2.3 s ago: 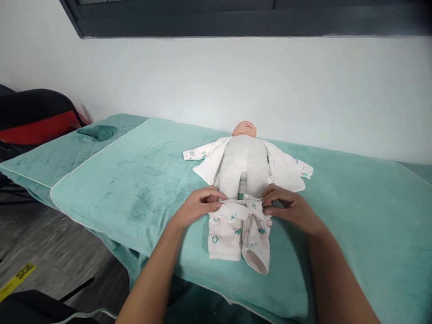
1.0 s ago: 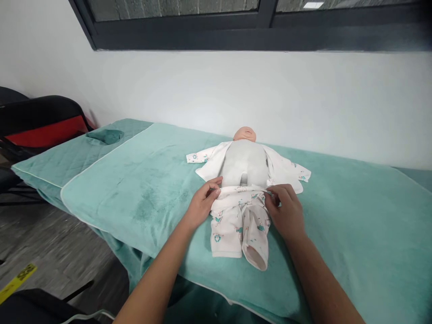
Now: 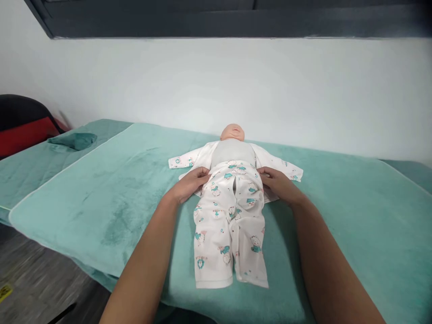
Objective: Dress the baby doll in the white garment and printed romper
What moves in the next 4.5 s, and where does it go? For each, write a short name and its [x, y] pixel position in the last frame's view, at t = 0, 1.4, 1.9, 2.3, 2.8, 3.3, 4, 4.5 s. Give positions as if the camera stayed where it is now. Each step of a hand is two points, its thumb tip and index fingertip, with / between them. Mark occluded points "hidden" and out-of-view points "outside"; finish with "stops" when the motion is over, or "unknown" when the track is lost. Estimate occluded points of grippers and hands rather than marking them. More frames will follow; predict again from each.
printed romper pants: [229, 219] [227, 215] [226, 212] [225, 214] [226, 207] [227, 205] [230, 205] [227, 204]
left hand: [214, 177]/[213, 178] [208, 164]/[205, 171] [210, 159]/[207, 163] [210, 174]/[207, 170] [219, 171]/[215, 168] [215, 167]/[214, 166] [220, 168]/[218, 160] unknown
right hand: [255, 176]/[256, 179] [254, 168]/[252, 166] [249, 156]/[251, 161] [250, 171]/[252, 176] [247, 172]/[244, 169] [243, 166]/[241, 165] [245, 166]/[240, 161] [246, 167]/[244, 162]

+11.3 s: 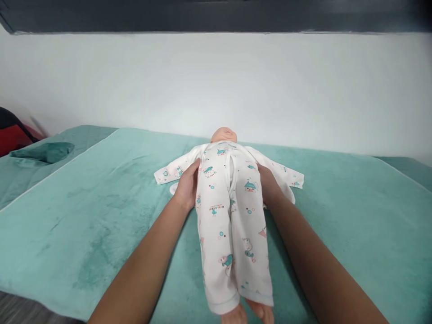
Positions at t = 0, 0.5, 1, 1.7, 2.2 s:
left hand: [205, 161]/[215, 160] [199, 163]/[197, 177] [204, 163]/[209, 160] [208, 159]/[209, 153] [206, 159]/[209, 155]
right hand: [245, 172]/[240, 167] [250, 170]/[249, 175] [251, 165]/[253, 174] [245, 153]/[241, 154] [234, 149]/[237, 152]

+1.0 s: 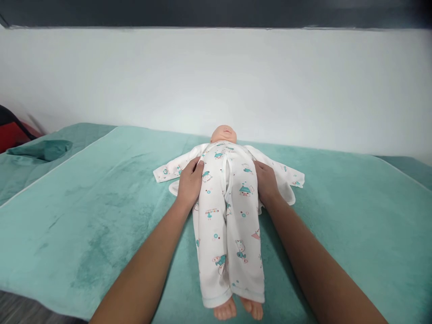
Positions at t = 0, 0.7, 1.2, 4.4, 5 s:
printed romper pants: [228, 212] [228, 213] [228, 211] [236, 210] [229, 222]
baby doll: [227, 179] [227, 178] [227, 178] [231, 183] [227, 191]
left hand: [203, 162]/[209, 159] [207, 159]/[208, 152] [205, 159]/[208, 154] [218, 211]/[220, 200] [197, 228]/[202, 227]
right hand: [251, 164]/[253, 173] [245, 152]/[241, 154] [234, 148]/[237, 151] unknown

